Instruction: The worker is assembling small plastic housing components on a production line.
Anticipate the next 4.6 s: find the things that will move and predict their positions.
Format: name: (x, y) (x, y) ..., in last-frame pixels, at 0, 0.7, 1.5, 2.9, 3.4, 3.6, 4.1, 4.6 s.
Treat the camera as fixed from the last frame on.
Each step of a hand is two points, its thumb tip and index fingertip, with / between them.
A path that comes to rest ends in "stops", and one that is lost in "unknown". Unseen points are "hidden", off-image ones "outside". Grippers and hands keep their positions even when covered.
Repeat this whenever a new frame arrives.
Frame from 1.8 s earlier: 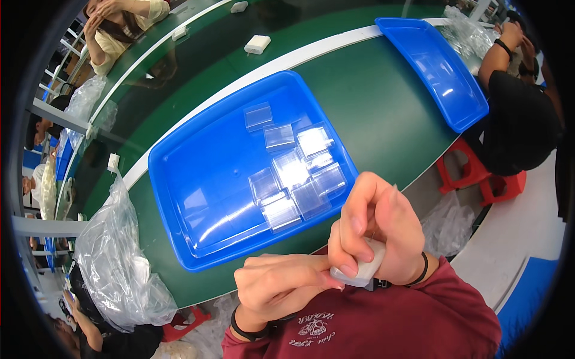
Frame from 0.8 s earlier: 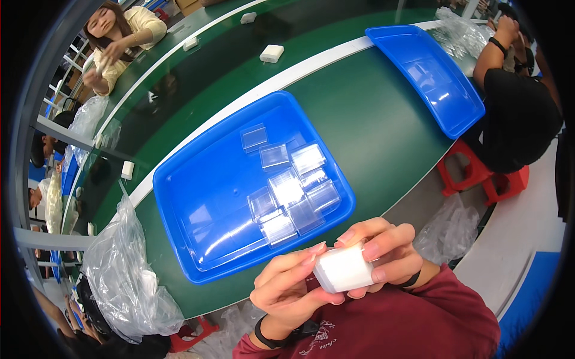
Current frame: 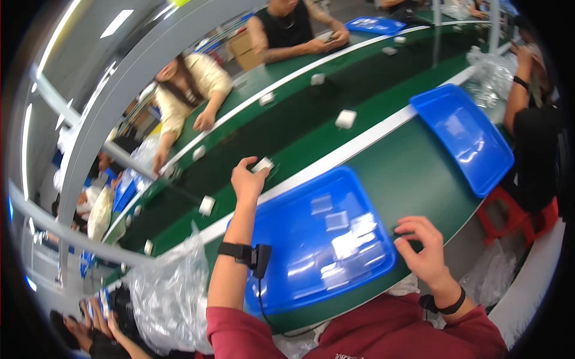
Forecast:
white charger block: (263, 166) (336, 131) stops
white charger block: (346, 118) (425, 160) (387, 251) (401, 242) (381, 257) (376, 262) (343, 271) (344, 283)
clear plastic sleeve: hidden hidden (324, 244) (365, 242) (352, 255) (352, 260) (344, 271) (344, 282)
left hand: (265, 170)/(253, 160) (409, 173)/(402, 156) (327, 252)/(312, 229) (365, 255)/(355, 226) (351, 267)/(345, 238) (352, 281)/(347, 260) (330, 294)/(321, 269) (332, 290)/(331, 272)
right hand: (400, 240)/(400, 231) (431, 221)/(432, 208) (383, 261)/(392, 242) (391, 255)/(395, 236) (375, 266)/(373, 252) (366, 272)/(373, 252) (351, 300)/(360, 251) (341, 292)/(346, 274)

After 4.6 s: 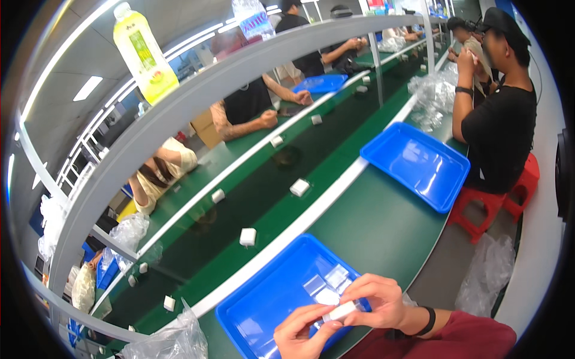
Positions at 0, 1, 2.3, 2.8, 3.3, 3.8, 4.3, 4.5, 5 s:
white charger block: (341, 311) (361, 299) (359, 298) (365, 301) (368, 292) (367, 286) (369, 288) (364, 292) (363, 304)
clear plastic sleeve: (341, 311) hidden hidden hidden (366, 304) (360, 298) (367, 298) (365, 304) (362, 306)
left hand: (333, 323)/(327, 308) (362, 321)/(354, 303) (360, 322)/(354, 305) (366, 325)/(360, 310) (359, 321)/(341, 302) (343, 312)/(328, 296) (368, 323)/(341, 302) (364, 327)/(341, 308) (356, 328)/(340, 306)
right hand: (342, 320)/(341, 303) (422, 271)/(408, 302) (419, 265)/(405, 299) (412, 279)/(403, 308) (387, 251)/(386, 283) (390, 257)/(373, 276) (366, 259)/(360, 257) (361, 271)/(355, 264) (384, 312)/(387, 286)

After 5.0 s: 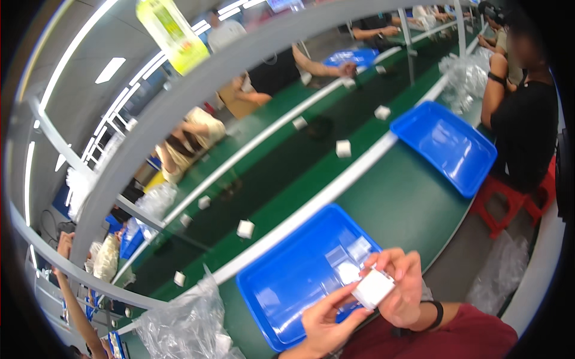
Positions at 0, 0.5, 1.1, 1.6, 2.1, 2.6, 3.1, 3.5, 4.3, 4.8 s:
white charger block: (373, 288) (356, 311) (347, 282) (333, 149) (327, 160) stops
white charger block: (245, 229) (245, 229) (245, 229) (263, 211) (326, 203) (363, 260) (341, 281) (341, 291) (341, 296) (349, 292)
clear plastic sleeve: (373, 288) (356, 302) (348, 283) hidden hidden hidden hidden hidden hidden hidden
clear plastic sleeve: hidden hidden hidden hidden hidden (328, 246) (322, 296) (318, 305) (325, 309) (333, 305)
left hand: (365, 310)/(352, 285) (350, 316)/(333, 290) (351, 299)/(337, 272) (277, 215)/(258, 202) (337, 234)/(311, 206) (329, 256)/(316, 241) (327, 306)/(306, 283) (324, 312)/(301, 293) (330, 317)/(311, 298) (336, 318)/(320, 297)
right hand: (393, 299)/(400, 272) (356, 318)/(381, 289) (353, 285)/(362, 271) (327, 150)/(334, 141) (343, 192)/(340, 186) (382, 252)/(382, 227) (351, 294)/(351, 270) (346, 303)/(343, 285) (348, 308)/(342, 286) (355, 304)/(350, 285)

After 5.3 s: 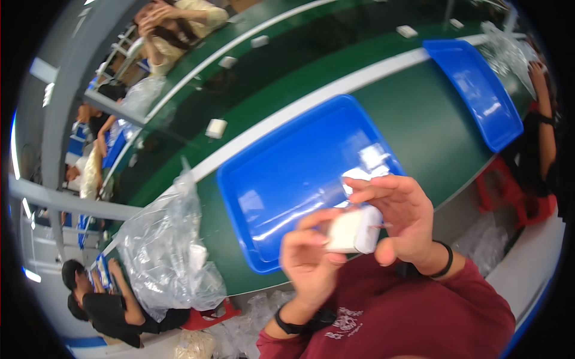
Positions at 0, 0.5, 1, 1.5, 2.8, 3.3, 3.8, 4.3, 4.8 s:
white charger block: (353, 231) (369, 232) (380, 245) (389, 236) (381, 260) (385, 237) (381, 248) (367, 233) (364, 234)
clear plastic sleeve: (353, 231) (373, 232) hidden hidden hidden hidden hidden hidden hidden
left hand: (349, 254)/(332, 239) (361, 245)/(348, 217) (372, 252)/(366, 233) (374, 251)/(367, 228) (383, 268)/(375, 251) (362, 255)/(360, 247) (356, 262)/(354, 255) (363, 257)/(335, 246) (363, 254)/(334, 247)
right hand: (369, 257)/(370, 199) (393, 250)/(379, 215) (469, 209)/(433, 246) (443, 178)/(433, 223) (468, 226)/(433, 253) (389, 159)/(404, 197) (385, 179)/(399, 223) (353, 169)/(371, 204) (361, 171)/(374, 207)

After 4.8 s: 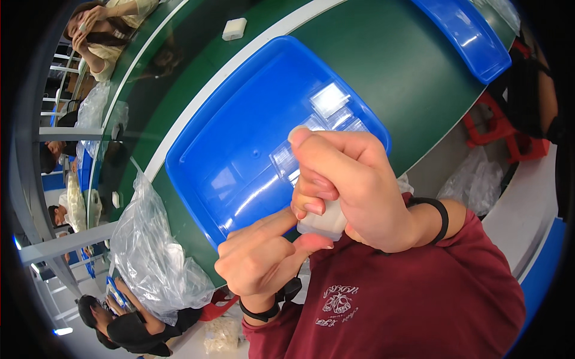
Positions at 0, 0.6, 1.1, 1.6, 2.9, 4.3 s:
white charger block: (324, 221) (345, 218) (310, 240) (340, 223) (353, 189) (352, 217)
left hand: (333, 239)/(290, 240) (346, 231)/(320, 222) (341, 247)/(304, 218) (324, 237)/(302, 207) (367, 232)/(354, 218) (363, 241)/(316, 197)
right hand: (302, 134)/(332, 184) (405, 112)/(387, 170) (460, 175)/(405, 228) (361, 107)/(379, 173) (356, 97)/(354, 134) (430, 180)/(382, 178)

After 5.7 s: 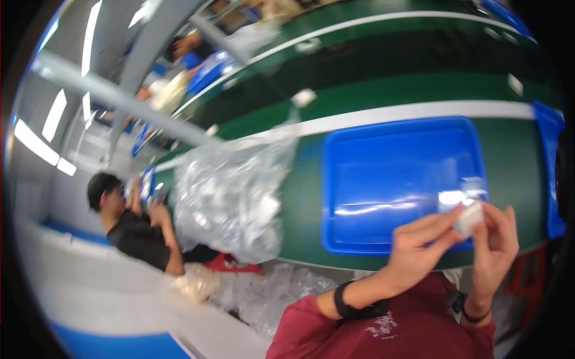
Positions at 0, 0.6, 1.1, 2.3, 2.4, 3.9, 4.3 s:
white charger block: (468, 218) (440, 209) (478, 173) (481, 72) stops
white charger block: (304, 97) (304, 97) (304, 97) (346, 88) (349, 88) (488, 246) (477, 261)
left hand: (454, 235)/(458, 206) (433, 236)/(422, 194) (427, 241)/(408, 172) (351, 101)/(343, 80) (355, 98)/(345, 77) (420, 252)/(404, 214) (415, 266)/(404, 233)
right hand: (478, 223)/(483, 207) (452, 216)/(459, 195) (481, 188)/(490, 173) (491, 89)/(496, 83) (492, 94)/(495, 87) (443, 256)/(462, 230) (439, 266)/(451, 243)

